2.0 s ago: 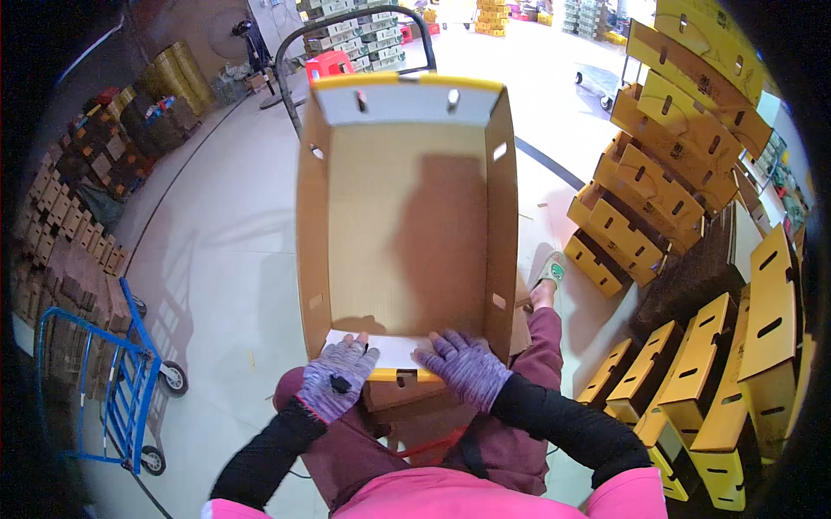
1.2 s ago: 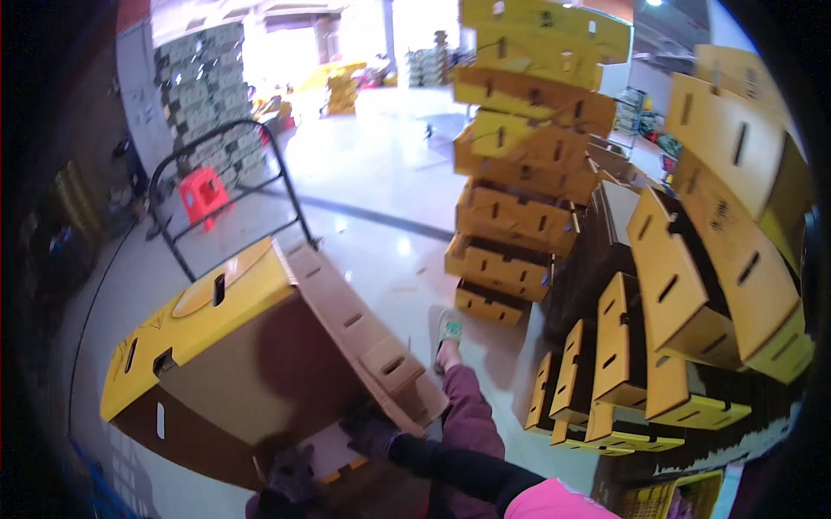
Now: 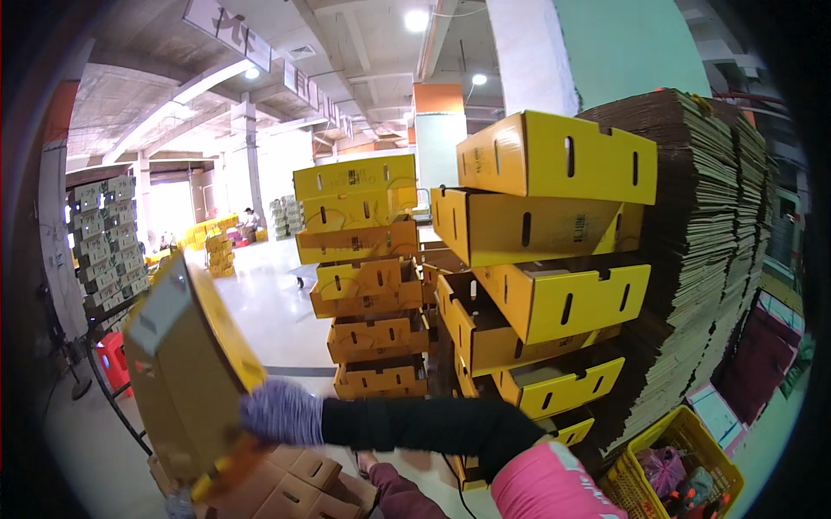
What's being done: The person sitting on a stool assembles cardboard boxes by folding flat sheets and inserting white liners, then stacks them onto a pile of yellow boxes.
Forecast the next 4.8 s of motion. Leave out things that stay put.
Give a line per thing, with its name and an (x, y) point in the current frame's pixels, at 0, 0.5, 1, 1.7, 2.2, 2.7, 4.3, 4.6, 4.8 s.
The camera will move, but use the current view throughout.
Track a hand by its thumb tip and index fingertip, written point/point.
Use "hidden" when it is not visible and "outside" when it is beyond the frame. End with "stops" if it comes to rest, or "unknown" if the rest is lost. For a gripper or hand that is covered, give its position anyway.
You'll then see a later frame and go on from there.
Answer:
yellow cardboard box: (192, 376) (474, 53) (558, 102) (501, 84) stops
yellow cardboard box: (279, 487) (279, 487) (279, 487) (279, 487) (243, 485) (251, 489) (241, 496) (230, 495) (224, 484)
left hand: (211, 513)/(193, 498) outside outside outside outside outside outside outside outside
right hand: (265, 437)/(264, 424) (353, 75)/(366, 63) (450, 57)/(467, 49) (337, 147)/(343, 124) (327, 459)/(333, 446) (315, 476)/(313, 460) (306, 499)/(288, 474) (281, 492)/(296, 484) (272, 490)/(289, 483)

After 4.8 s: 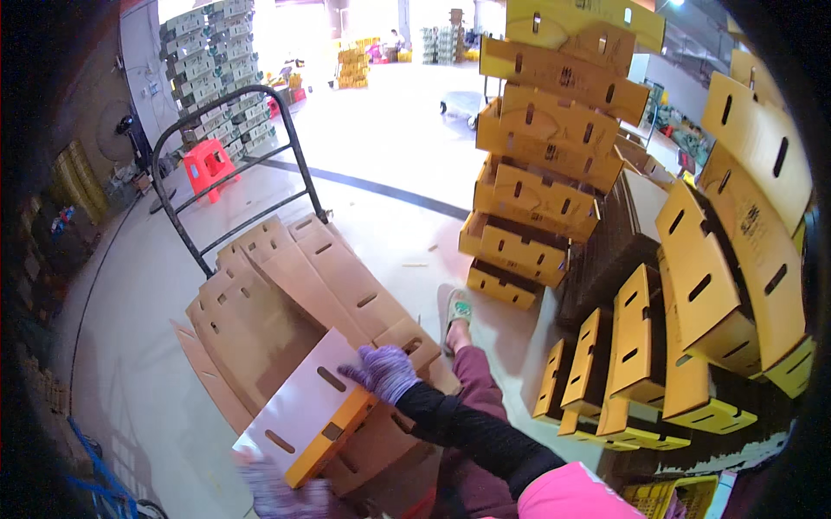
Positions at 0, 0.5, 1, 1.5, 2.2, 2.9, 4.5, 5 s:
yellow cardboard box: (275, 350) (276, 344) (265, 304) (258, 355) (305, 378) (299, 360) (266, 368) (303, 351)
left hand: (297, 479)/(265, 459) (320, 439)/(317, 418) (327, 473)/(326, 449) (338, 355)/(322, 345) (280, 477)/(282, 470) (341, 396)/(342, 381) (337, 466)/(337, 442) (324, 460)/(317, 455)
right hand: (339, 368)/(364, 359) (342, 405)/(320, 385) (383, 447)/(361, 438) (359, 497)/(334, 468) (413, 394)/(381, 378) (409, 411)/(415, 372) (376, 426)/(343, 414) (371, 426)/(364, 418)

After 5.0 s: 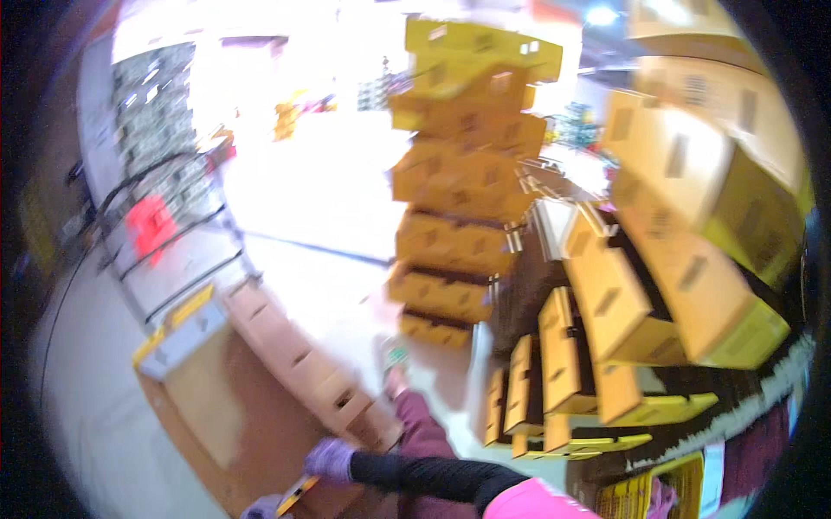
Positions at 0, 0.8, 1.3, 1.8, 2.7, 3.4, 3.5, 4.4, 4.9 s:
yellow cardboard box: (247, 409) (156, 427) outside outside stops
yellow cardboard box: (305, 363) (305, 363) (305, 363) (305, 363) (253, 420) (255, 427) (254, 427) (238, 423) (230, 418)
left hand: (285, 510)/(278, 506) outside outside outside (243, 493)/(217, 472) (275, 496)/(260, 491) (287, 481)/(271, 469) (316, 495)/(320, 481) outside/(267, 502)
right hand: (322, 474)/(314, 467) (335, 475)/(307, 458) (394, 472)/(376, 466) (374, 381)/(373, 364) (340, 396)/(338, 385) (323, 437)/(328, 430) (321, 438)/(323, 435) (346, 474)/(322, 457) (319, 458)/(321, 440)

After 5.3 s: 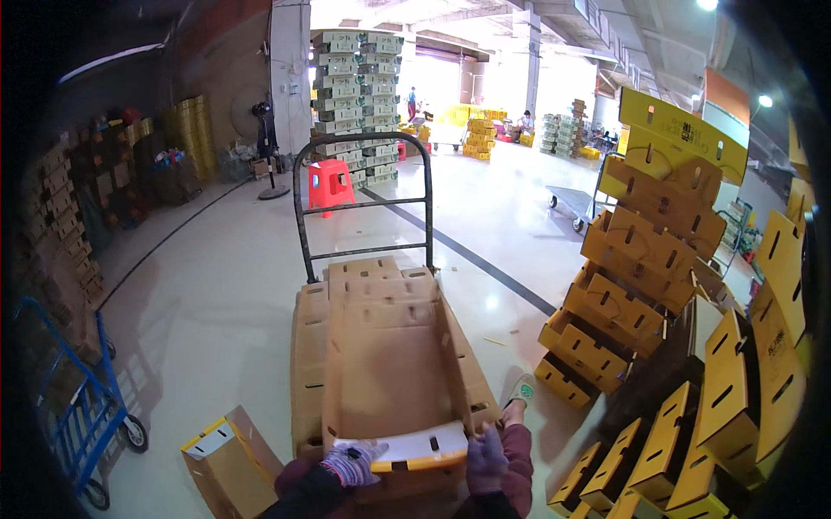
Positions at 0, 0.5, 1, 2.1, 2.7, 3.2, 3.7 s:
yellow cardboard box: (392, 376) (372, 371) (368, 344) (405, 412) (388, 386) (384, 402) (366, 387)
left hand: (378, 480)/(382, 446) (387, 477)/(375, 457) outside/(379, 489) (336, 497)/(343, 482) (418, 435)/(423, 420) (411, 469)/(420, 465) (395, 492)/(375, 439)
right hand: (472, 439)/(489, 423) (424, 465)/(409, 441) (438, 509)/(423, 495) (499, 441)/(489, 436) (459, 440)/(462, 412) (451, 453)/(449, 425) (447, 416)/(453, 407)

